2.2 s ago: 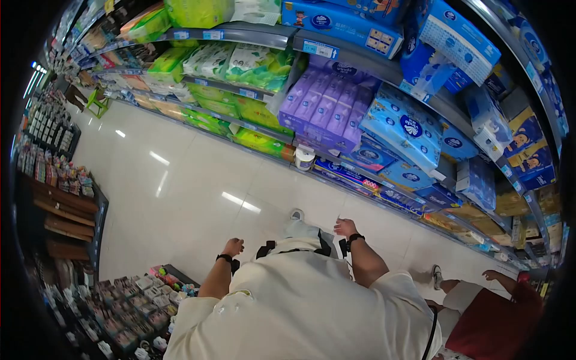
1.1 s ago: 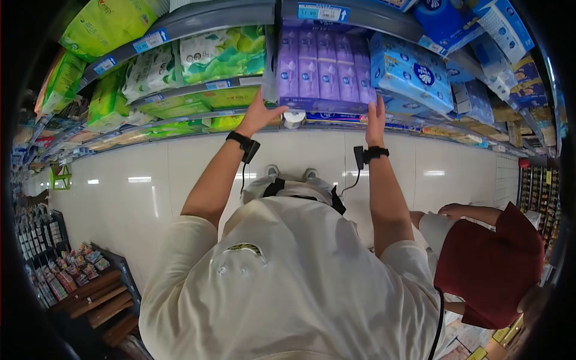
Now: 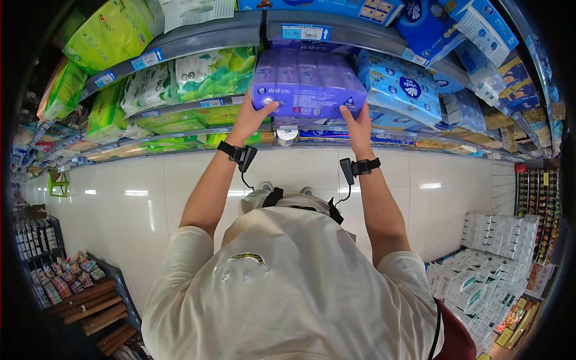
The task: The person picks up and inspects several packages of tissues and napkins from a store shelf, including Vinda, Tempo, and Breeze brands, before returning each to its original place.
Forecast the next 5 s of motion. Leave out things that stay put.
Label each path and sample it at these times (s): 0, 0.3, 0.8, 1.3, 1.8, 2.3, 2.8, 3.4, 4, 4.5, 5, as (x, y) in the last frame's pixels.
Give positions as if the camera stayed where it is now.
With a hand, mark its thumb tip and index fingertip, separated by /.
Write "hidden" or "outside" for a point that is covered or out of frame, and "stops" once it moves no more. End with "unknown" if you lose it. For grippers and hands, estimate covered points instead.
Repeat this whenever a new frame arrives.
purple Vinda tissue pack: (308, 85) (311, 69) (310, 66) (312, 62) (312, 63) (311, 68) (313, 61) stops
left hand: (278, 105)/(265, 87) (280, 81)/(265, 64) (279, 55)/(263, 45) (285, 50)/(264, 32) (292, 46)/(275, 33) (289, 52)/(273, 41) (292, 47)/(273, 28) (293, 51)/(267, 32) (282, 121)/(274, 126) (253, 210)/(250, 215) (264, 218)/(260, 218)
right hand: (343, 106)/(353, 93) (345, 84)/(359, 71) (341, 55)/(363, 48) (347, 41)/(359, 34) (355, 35)/(363, 33) (358, 42)/(363, 44) (364, 35)/(365, 34) (362, 38)/(363, 35) (340, 128)/(344, 133) (361, 199)/(358, 204) (359, 212)/(355, 214)

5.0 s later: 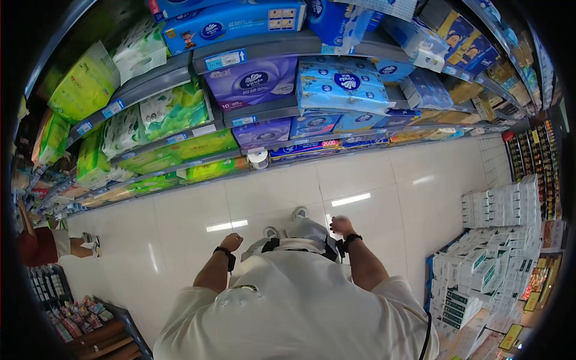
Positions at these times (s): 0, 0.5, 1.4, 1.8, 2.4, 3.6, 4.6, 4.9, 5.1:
light blue Vinda tissue pack: (342, 85) (342, 85) (347, 85) (346, 85) (365, 107) (376, 131) (376, 143) (374, 139) (382, 136)
left hand: (242, 238)/(239, 239) (274, 183)/(264, 180) (316, 84)/(306, 80) (317, 85)/(309, 82) (335, 119)/(318, 105) (351, 154)/(322, 125) (335, 128)/(335, 123) (318, 103)/(310, 109) (320, 98)/(310, 109)
right hand: (332, 216)/(330, 220) (369, 181)/(365, 187) (383, 84)/(375, 82) (380, 85)/(373, 82) (399, 108)/(392, 99) (402, 140)/(397, 127) (403, 146)/(391, 143) (409, 152)/(396, 148) (416, 152)/(401, 147)

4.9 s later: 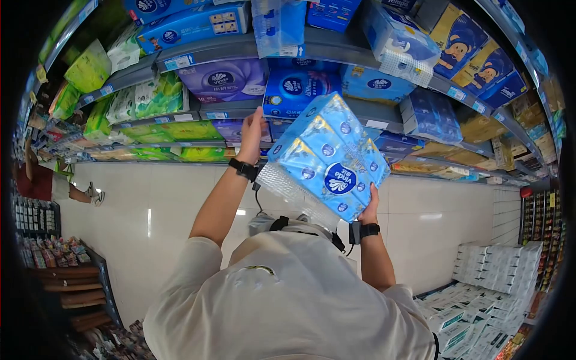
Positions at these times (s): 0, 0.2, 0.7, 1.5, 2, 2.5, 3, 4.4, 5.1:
light blue Vinda tissue pack: (330, 158) (342, 157) (370, 152) (384, 156) (388, 159) (385, 154) (407, 171) (416, 174) (418, 175)
dark blue Vinda tissue pack: (300, 91) (301, 92) (300, 93) (298, 98) (280, 122) (296, 140) (312, 162) (292, 102) (307, 83)
left hand: (260, 109)/(261, 114) (272, 103)/(271, 114) (279, 95)/(282, 108) (277, 100)/(274, 107) (254, 117)/(241, 113) (294, 150)/(270, 96) (310, 166)/(285, 114) (311, 114)/(330, 85) (318, 91)/(337, 68)
right hand: (372, 183)/(360, 175) (381, 185)/(367, 175) (394, 185)/(382, 174) (397, 193)/(387, 181) (396, 194)/(385, 181) (374, 178)/(357, 162) (377, 191)/(360, 172) (397, 194)/(382, 181) (396, 195)/(384, 187)

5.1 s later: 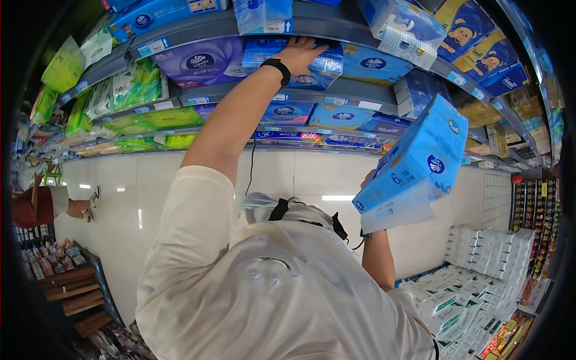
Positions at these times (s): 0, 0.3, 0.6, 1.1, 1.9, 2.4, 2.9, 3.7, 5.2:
light blue Vinda tissue pack: (416, 162) (416, 161) (413, 156) (393, 140) (309, 153) (312, 111) (316, 114) (373, 111) (396, 90)
left hand: (307, 70)/(328, 45) (306, 61)/(326, 37) (305, 55)/(320, 34) (308, 82)/(311, 62) (266, 168)/(252, 121) (270, 135)/(264, 130) (280, 137)/(270, 124) (341, 122)/(331, 105) (377, 94)/(361, 75)
right hand: (392, 183)/(379, 174) (394, 185)/(381, 171) (391, 180)/(381, 169) (392, 171)/(376, 161) (383, 157)/(358, 151) (381, 133)/(367, 123) (379, 129)/(361, 120) (427, 145)/(413, 130) (440, 103)/(427, 93)

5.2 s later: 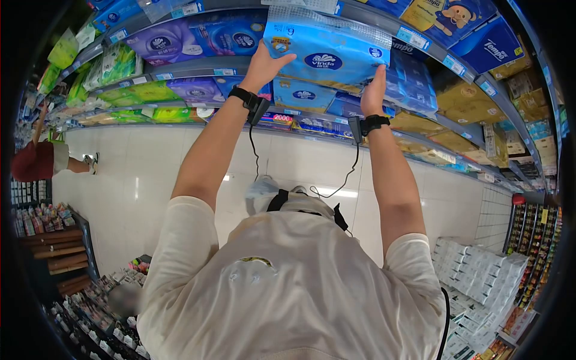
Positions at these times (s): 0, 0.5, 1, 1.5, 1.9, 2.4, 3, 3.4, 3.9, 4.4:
left hand: (294, 56)/(279, 39) (295, 44)/(280, 29) (295, 50)/(279, 39) (273, 55)/(261, 43) (227, 135)/(224, 137) (232, 182)/(230, 184) (292, 184)/(287, 184) (338, 148)/(330, 132) (394, 111)/(402, 84) (383, 85)/(366, 79)
right hand: (384, 65)/(374, 58) (373, 44)/(374, 47) (366, 46)/(371, 48) (375, 55)/(384, 53) (349, 154)/(349, 160) (353, 210)/(351, 213) (390, 211)/(387, 214) (407, 183)/(404, 187) (429, 127)/(450, 109) (438, 101)/(433, 102)

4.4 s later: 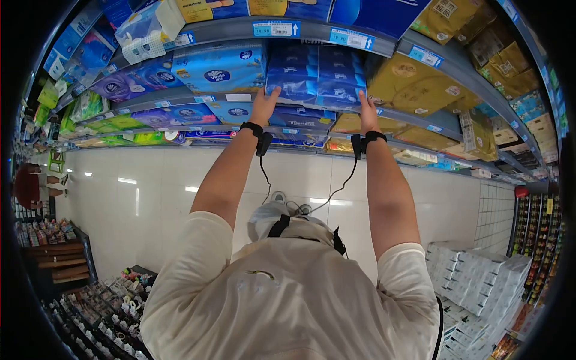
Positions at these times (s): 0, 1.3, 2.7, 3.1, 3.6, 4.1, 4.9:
navy Tempo tissue pack: (316, 76) (319, 86) (321, 115) (317, 134) (320, 106) (317, 89) (322, 77)
left hand: (281, 89)/(271, 87) (275, 103)/(263, 77) (275, 130)/(265, 108) (276, 151)/(269, 135) (278, 123)/(264, 99) (279, 95)/(271, 79) (286, 78)/(275, 65)
right hand: (360, 91)/(366, 94) (383, 90)/(373, 84) (379, 129)/(380, 118) (373, 144)/(371, 132) (365, 124)/(370, 111) (355, 98)/(359, 89) (361, 77)/(362, 72)

